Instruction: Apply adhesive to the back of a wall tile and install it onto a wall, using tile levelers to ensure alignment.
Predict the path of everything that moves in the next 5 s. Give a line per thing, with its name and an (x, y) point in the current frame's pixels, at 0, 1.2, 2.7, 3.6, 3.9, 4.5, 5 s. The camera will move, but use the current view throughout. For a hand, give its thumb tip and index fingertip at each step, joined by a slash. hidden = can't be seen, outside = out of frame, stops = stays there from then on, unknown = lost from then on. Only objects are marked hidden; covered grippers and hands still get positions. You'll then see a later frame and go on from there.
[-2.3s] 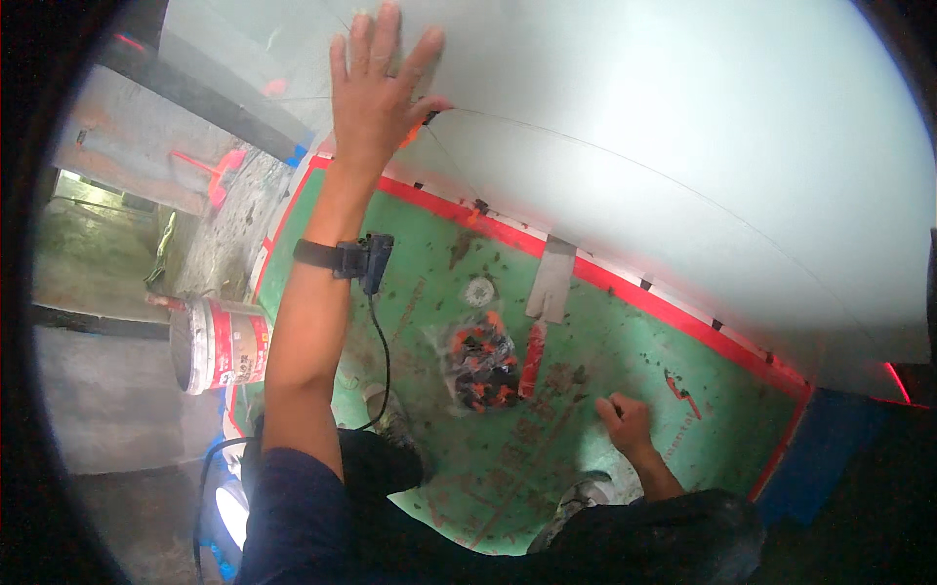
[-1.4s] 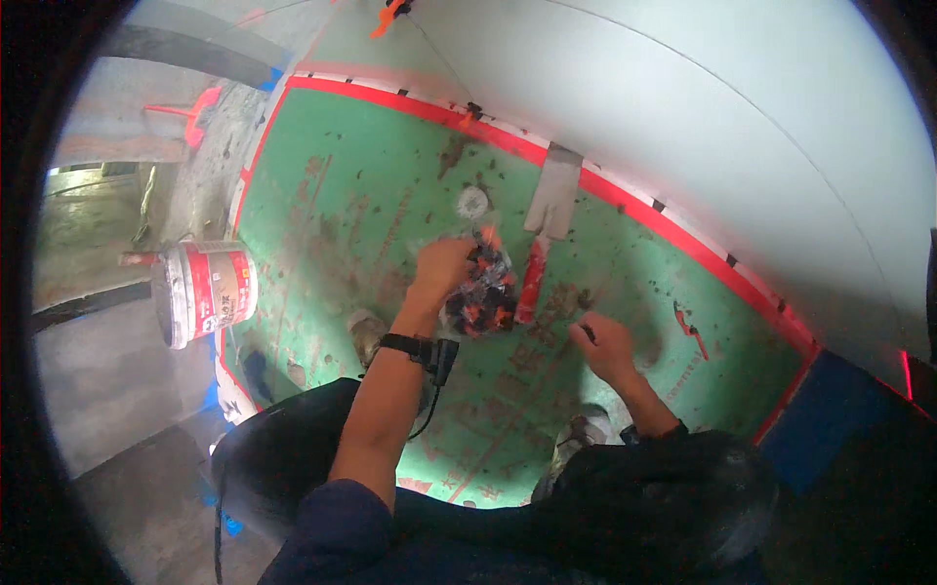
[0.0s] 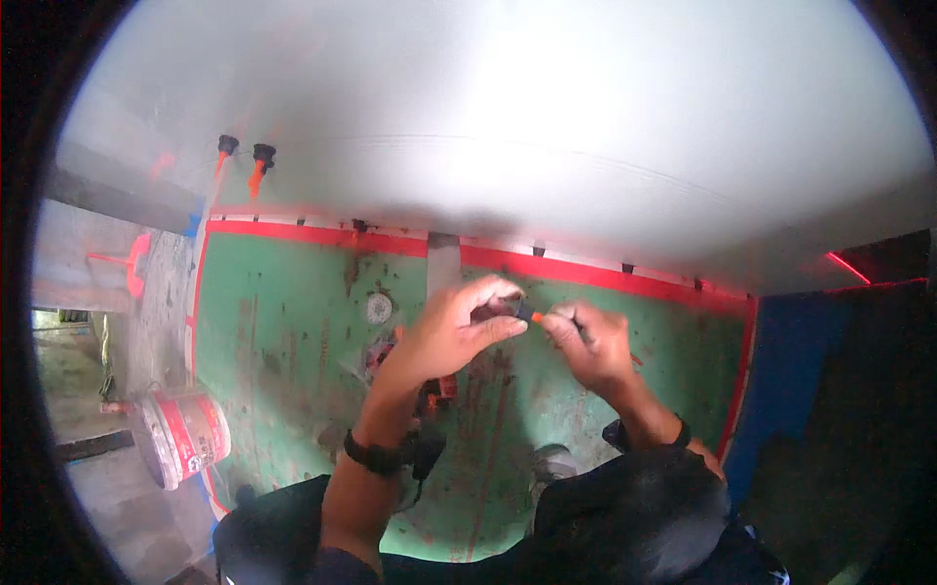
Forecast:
black and orange tile leveler: (527, 313) (544, 166) (540, 165) (538, 162) (538, 153) stops
left hand: (523, 330)/(513, 300) (521, 194)/(530, 204) (537, 199)/(519, 212) (537, 199)/(519, 212) (535, 201)/(517, 215) (537, 199)/(517, 214) (529, 205)/(516, 214)
right hand: (548, 322)/(556, 324) (549, 171)/(524, 210) (554, 169)/(529, 202) (557, 156)/(539, 198) (557, 164)/(564, 199) (545, 154)/(550, 189) (538, 159)/(573, 189)

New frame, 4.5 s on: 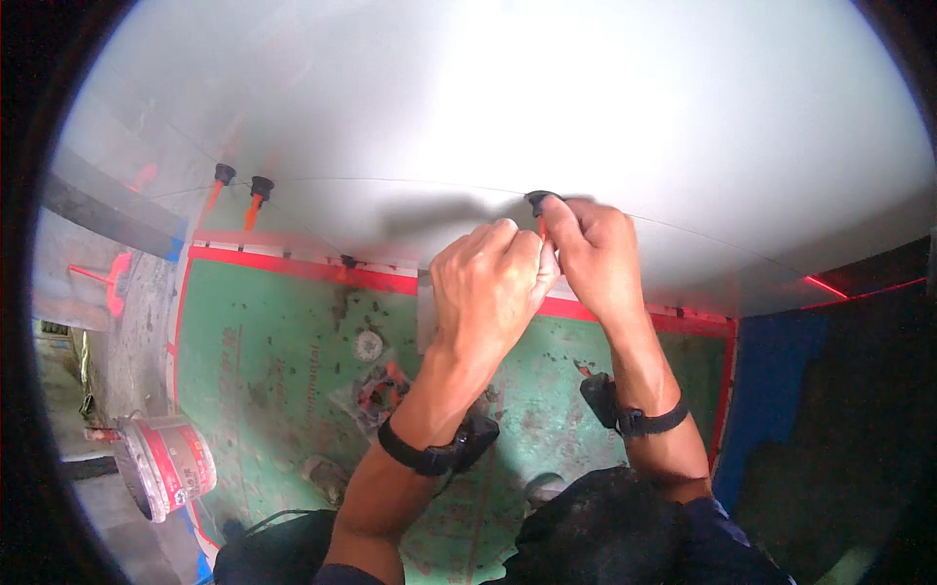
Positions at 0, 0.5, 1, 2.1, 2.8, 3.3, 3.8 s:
red leveler wrench: (583, 369) (583, 369) (583, 369) (603, 370) (600, 266) (563, 203) (563, 203)
left hand: (542, 246)/(524, 262) (534, 252)/(523, 262) (537, 246)/(521, 260) (364, 316)/(367, 327) (541, 259)/(524, 257) (548, 244)/(525, 265) (549, 233)/(523, 257)
right hand: (548, 202)/(551, 234) (543, 207)/(572, 234) (555, 201)/(526, 233) (599, 376)/(609, 364) (614, 302)/(630, 279) (599, 231)/(598, 205) (587, 231)/(592, 208)

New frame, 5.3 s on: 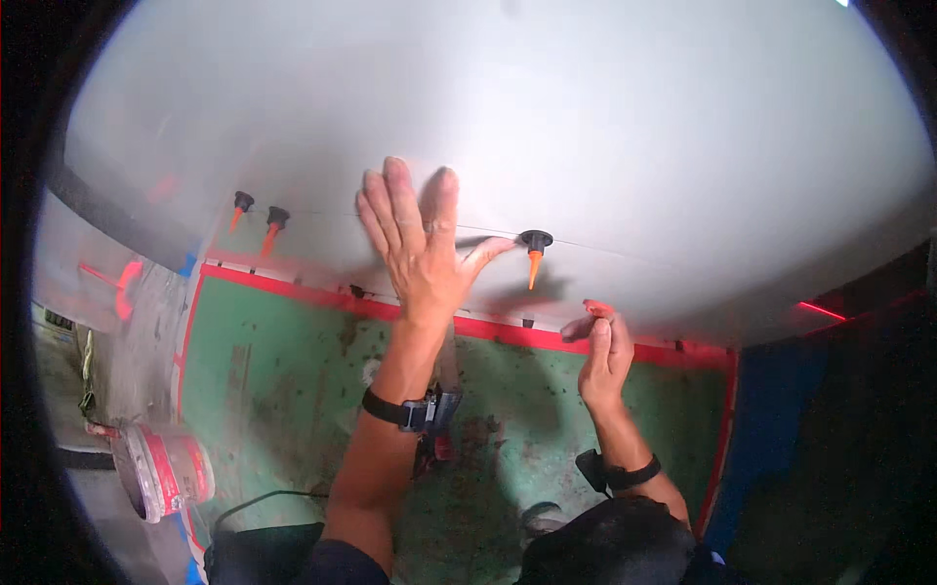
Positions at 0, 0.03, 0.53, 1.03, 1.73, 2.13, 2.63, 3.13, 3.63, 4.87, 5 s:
red leveler wrench: (599, 310) (599, 314) (639, 287) (689, 272) (787, 306) (789, 304) (587, 406) (578, 448) stops
left hand: (509, 241)/(452, 167) (509, 240)/(447, 163) (500, 237)/(458, 152) (494, 234)/(462, 146) (601, 254)/(682, 220) (636, 256)/(712, 224) (686, 266)/(745, 229) (556, 230)/(586, 151) (319, 219)/(364, 204) (315, 221)/(367, 205) (266, 191)/(324, 191)
right hand: (600, 319)/(583, 305) (601, 323)/(584, 309) (614, 283)/(629, 295) (670, 271)/(696, 283) (771, 297)/(761, 307) (777, 295)/(763, 304) (587, 413)/(597, 411) (622, 396)/(636, 379) (662, 486)/(678, 454) outside outside

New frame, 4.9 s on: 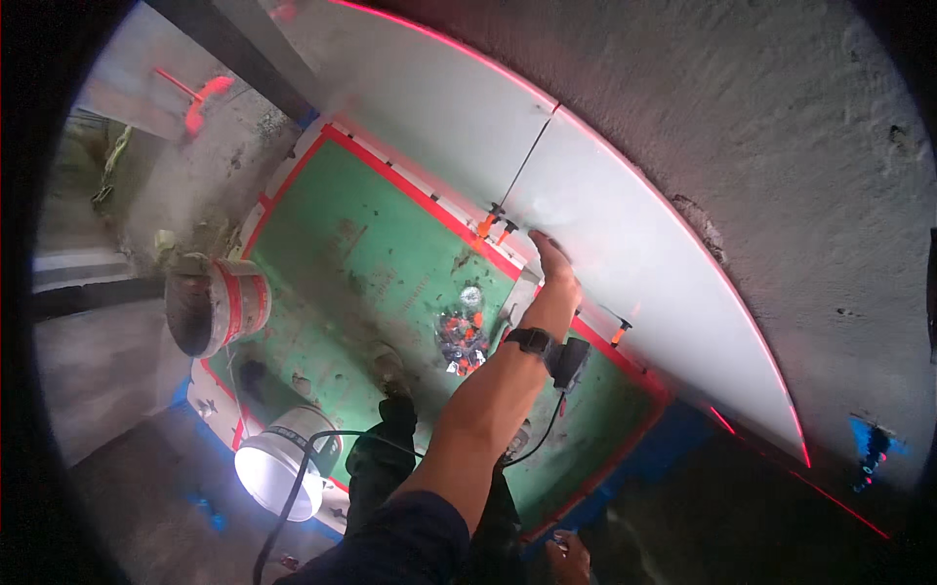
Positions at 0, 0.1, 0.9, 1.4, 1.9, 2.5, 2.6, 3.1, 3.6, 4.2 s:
left hand: (528, 229)/(552, 221) (524, 215)/(540, 209) (638, 183)/(527, 127) (655, 245)/(551, 132) (626, 249)/(545, 138) (626, 246)/(546, 137) (629, 248)/(549, 140) (630, 233)/(521, 123) (554, 179)/(485, 137) (723, 319)/(659, 249)
right hand: (553, 542)/(555, 533) (554, 541)/(558, 533) (568, 546)/(568, 535) (598, 465)/(608, 486) (612, 275)/(617, 309) (613, 275)/(617, 301) (623, 270)/(627, 297) (615, 377)/(621, 401) (626, 437)/(624, 442) (739, 423)/(735, 421)

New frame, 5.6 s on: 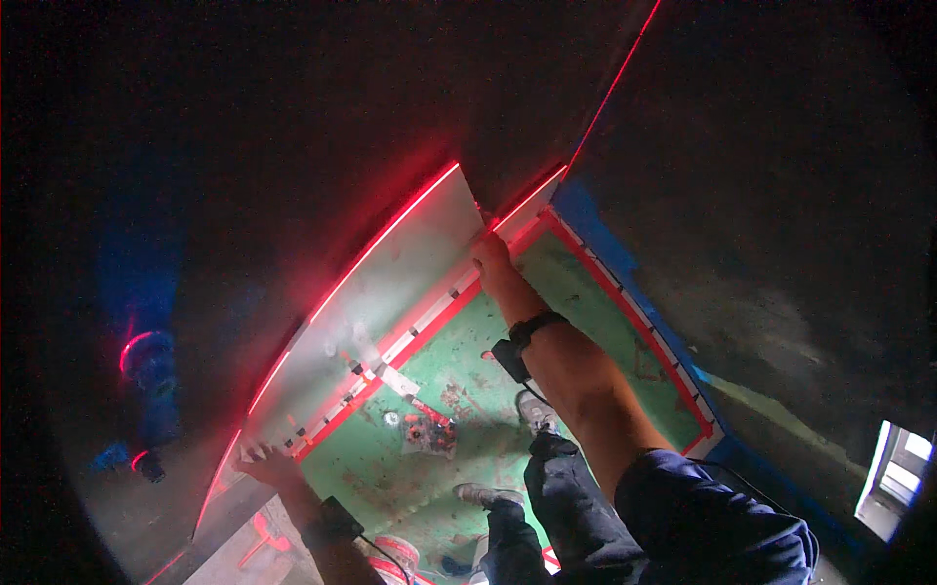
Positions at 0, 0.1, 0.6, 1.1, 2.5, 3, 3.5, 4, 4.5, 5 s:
wooden-handled steel trowel: hidden hidden hidden hidden (359, 572) (367, 579) (389, 553) (573, 332) (532, 269) (528, 268)
left hand: (233, 461)/(239, 445) (231, 467)/(236, 450) (220, 485)/(224, 469) (229, 470)/(233, 447) (470, 558)/(473, 544) (486, 557)/(492, 543) (498, 564)/(497, 553) (467, 528)/(465, 519) (540, 473)/(530, 455) (548, 459)/(538, 442)
right hand: (474, 254)/(470, 245) (472, 254)/(467, 247) (461, 248)/(459, 244) (543, 398)/(541, 393) (358, 564)/(358, 561) (375, 576)/(373, 568) (402, 560)/(406, 545) (579, 373)/(588, 352) (568, 329)/(570, 304) (563, 326)/(569, 306)

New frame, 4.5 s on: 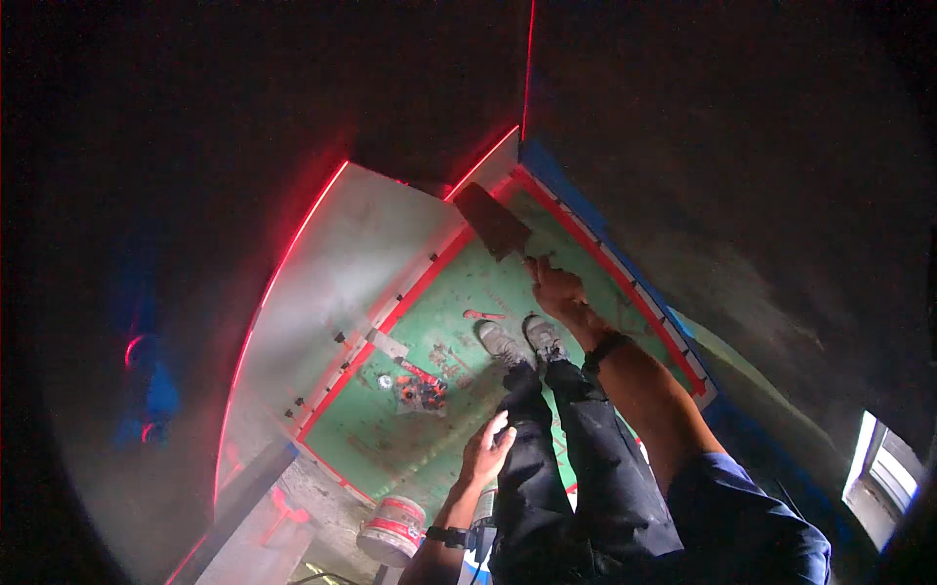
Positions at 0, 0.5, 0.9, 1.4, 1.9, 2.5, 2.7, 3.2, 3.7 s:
wooden-handled steel trowel: (498, 227) (492, 226) (488, 224) (488, 225) (485, 226) (478, 223) (476, 221) (535, 203) (400, 462)
left hand: (513, 430)/(504, 412) (520, 416)/(512, 399) (510, 413)/(504, 397) (512, 416)/(506, 400) (513, 415)/(505, 397) (513, 411)/(505, 395) (514, 411)/(506, 395) (496, 431)/(485, 417) (527, 498)/(521, 488)
right hand: (537, 284)/(539, 259) (531, 282)/(536, 261) (528, 277)/(532, 255) (530, 280)/(534, 258) (531, 286)/(534, 264) (531, 286)/(534, 267) (533, 285)/(536, 264) (585, 285)/(593, 252) (451, 481)/(440, 467)

